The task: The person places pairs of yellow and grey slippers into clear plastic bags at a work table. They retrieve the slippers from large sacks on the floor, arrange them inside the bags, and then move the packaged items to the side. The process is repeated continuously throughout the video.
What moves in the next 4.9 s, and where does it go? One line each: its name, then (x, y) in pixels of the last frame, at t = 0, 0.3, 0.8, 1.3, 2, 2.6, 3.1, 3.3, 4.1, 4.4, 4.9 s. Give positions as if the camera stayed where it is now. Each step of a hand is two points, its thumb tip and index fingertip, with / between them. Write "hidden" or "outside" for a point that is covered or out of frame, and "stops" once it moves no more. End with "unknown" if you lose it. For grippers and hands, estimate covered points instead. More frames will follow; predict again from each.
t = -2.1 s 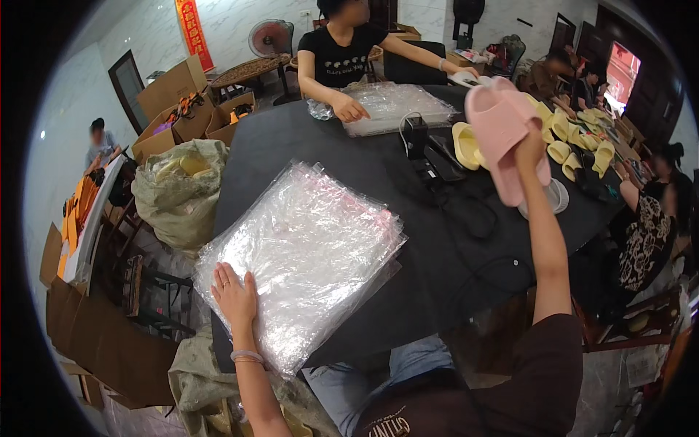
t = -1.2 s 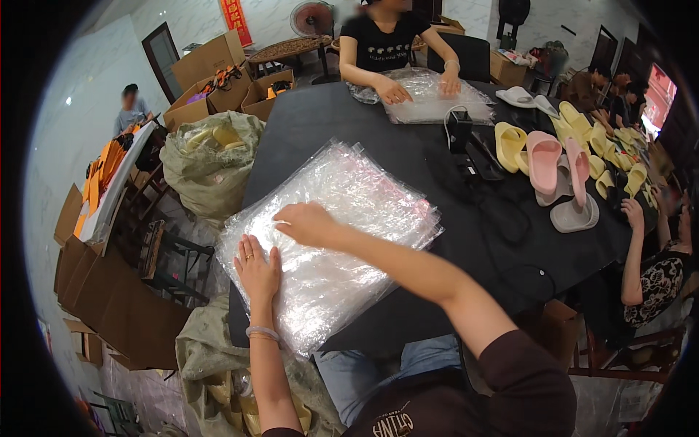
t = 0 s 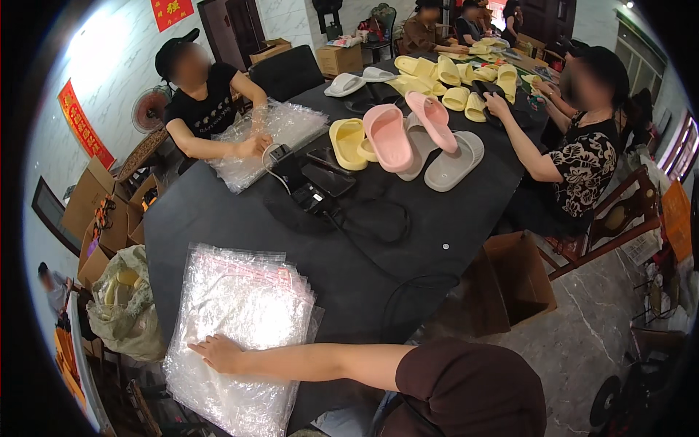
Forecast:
pair of yellow ribbed slippers: hidden hidden hidden hidden outside (243, 344) (239, 343) (239, 340) (249, 343) stops
clear plastic bag: hidden hidden hidden hidden hidden (237, 334) (235, 326) (233, 329) (238, 345) stops
left hand: (222, 414)/(203, 408) (237, 422)/(216, 416) (258, 403)/(232, 391) (265, 409)/(236, 395) unknown
right hand: (205, 360)/(193, 346) (211, 359)/(192, 329) (211, 353)/(191, 324) (211, 354)/(195, 334) (211, 353)/(198, 318) (206, 306)/(207, 304) (200, 295)/(195, 295) (210, 252)/(202, 253) (218, 265)/(217, 262) (239, 299)/(241, 294) (253, 346)/(227, 334)

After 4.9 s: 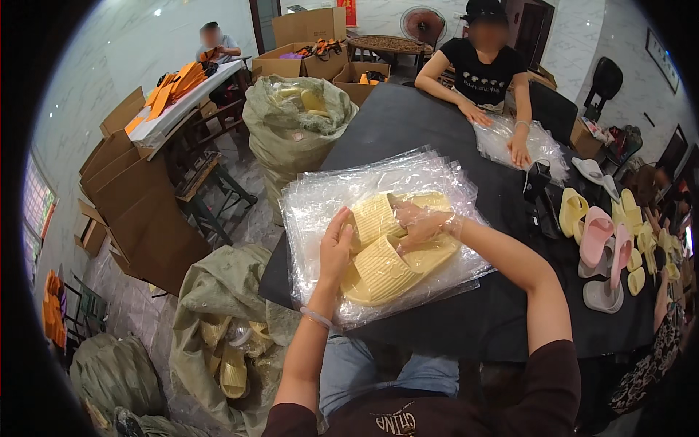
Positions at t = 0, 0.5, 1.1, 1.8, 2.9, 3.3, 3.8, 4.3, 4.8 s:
pair of yellow ribbed slippers: (399, 246) (391, 237) (408, 233) (408, 233) (408, 233) (396, 235) (433, 207) (464, 96) (332, 243)
clear plastic bag: (388, 238) (383, 234) (392, 236) (387, 235) (389, 233) (382, 233) (391, 227) (391, 220) (395, 212)
left hand: (348, 227)/(348, 212) (349, 228)/(332, 212) (355, 230)/(334, 213) (355, 230)/(340, 213) (345, 231)/(332, 216) (343, 231)/(331, 216) (345, 231)/(331, 216) (359, 236)/(327, 218) (361, 254)/(337, 231)
right hand: (396, 249)/(384, 220) (390, 241)/(378, 214) (468, 198)/(455, 189) (308, 207)/(314, 198) (464, 188)/(457, 184) (404, 244)/(387, 223) (431, 213)/(433, 198) (467, 77)/(453, 78) (317, 232)/(339, 238)

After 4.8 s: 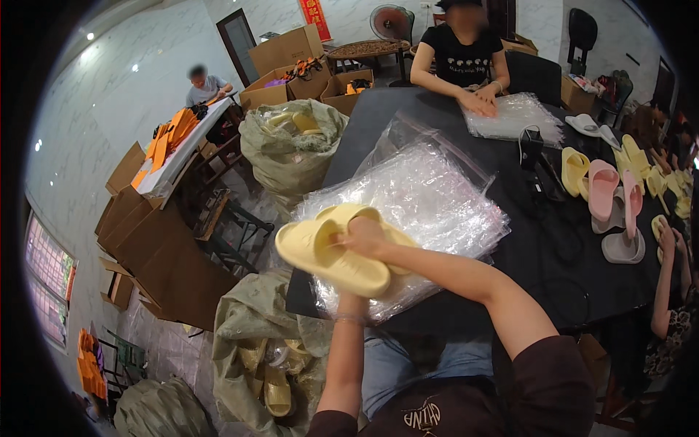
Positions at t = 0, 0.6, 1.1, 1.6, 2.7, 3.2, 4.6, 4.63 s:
pair of yellow ribbed slippers: (345, 248) (422, 195) (430, 199) (475, 183) (639, 198) stops
clear plastic bag: (404, 208) (395, 232) stops
right hand: (329, 241)/(352, 242) (414, 181)/(428, 187) (416, 195)/(432, 198) (454, 179)/(466, 178) (571, 118)/(582, 106) (420, 188)/(429, 170) (398, 198)/(399, 178) (394, 204)/(395, 184)

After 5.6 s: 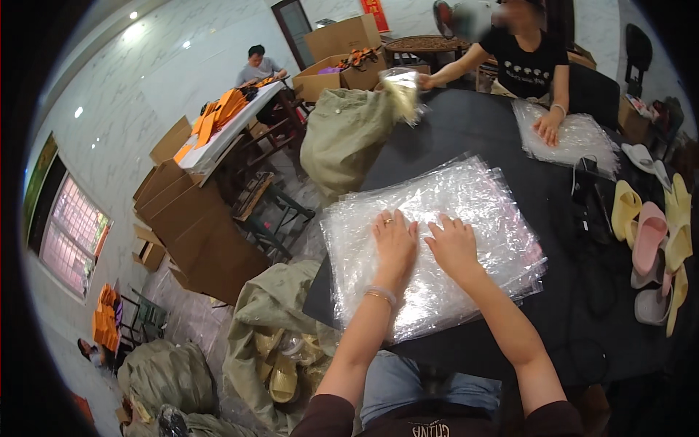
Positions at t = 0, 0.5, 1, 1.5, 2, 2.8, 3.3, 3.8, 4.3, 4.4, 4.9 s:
right hand: (424, 239)/(431, 229) (434, 227)/(435, 227) stops

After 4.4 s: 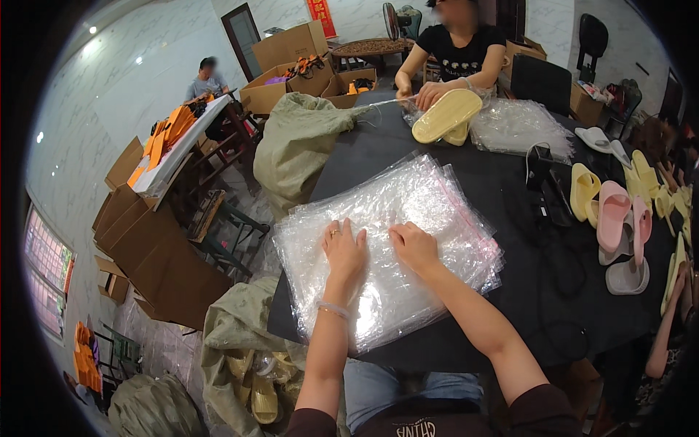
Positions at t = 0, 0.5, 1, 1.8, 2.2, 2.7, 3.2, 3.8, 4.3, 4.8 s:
left hand: (362, 233)/(345, 220) (348, 231)/(337, 221) (356, 232)/(343, 221) (358, 231)/(343, 220) (358, 231)/(343, 219) (366, 232)/(337, 216) (338, 224)/(319, 213) (340, 229)/(327, 215) (304, 224)/(285, 221) (276, 390)/(267, 405)
right hand: (393, 234)/(394, 232) (391, 241)/(389, 238) (394, 236)/(393, 235) (393, 233)/(393, 231) (393, 232)/(393, 232) (384, 237)/(384, 228) (411, 212)/(435, 197) (365, 247)/(364, 227) (395, 230)/(418, 201) unknown

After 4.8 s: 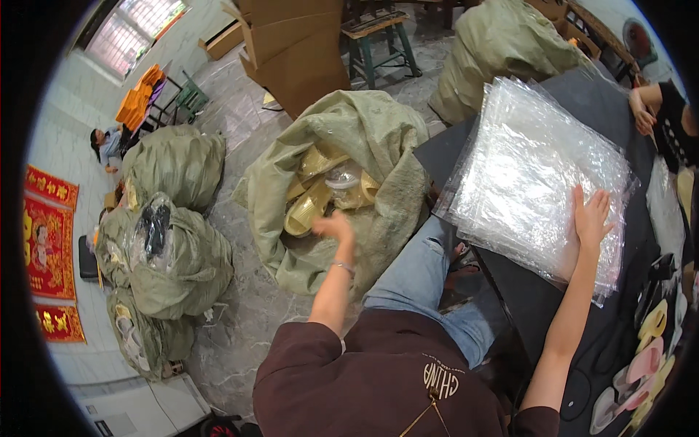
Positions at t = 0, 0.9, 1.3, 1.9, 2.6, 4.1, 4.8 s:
pair of yellow ribbed slippers: (308, 209) (279, 204) (392, 62) (544, 189) (566, 197) (553, 190) (554, 195)
clear plastic bag: (311, 205) (300, 210) (481, 101) (585, 212) (597, 215) (568, 200) (569, 196)
left hand: (330, 212)/(308, 218) (247, 182)/(243, 177) (243, 51)/(243, 25) (492, 160)/(484, 154) (476, 163)/(473, 163) (505, 88)/(497, 85) (517, 151)/(510, 122)

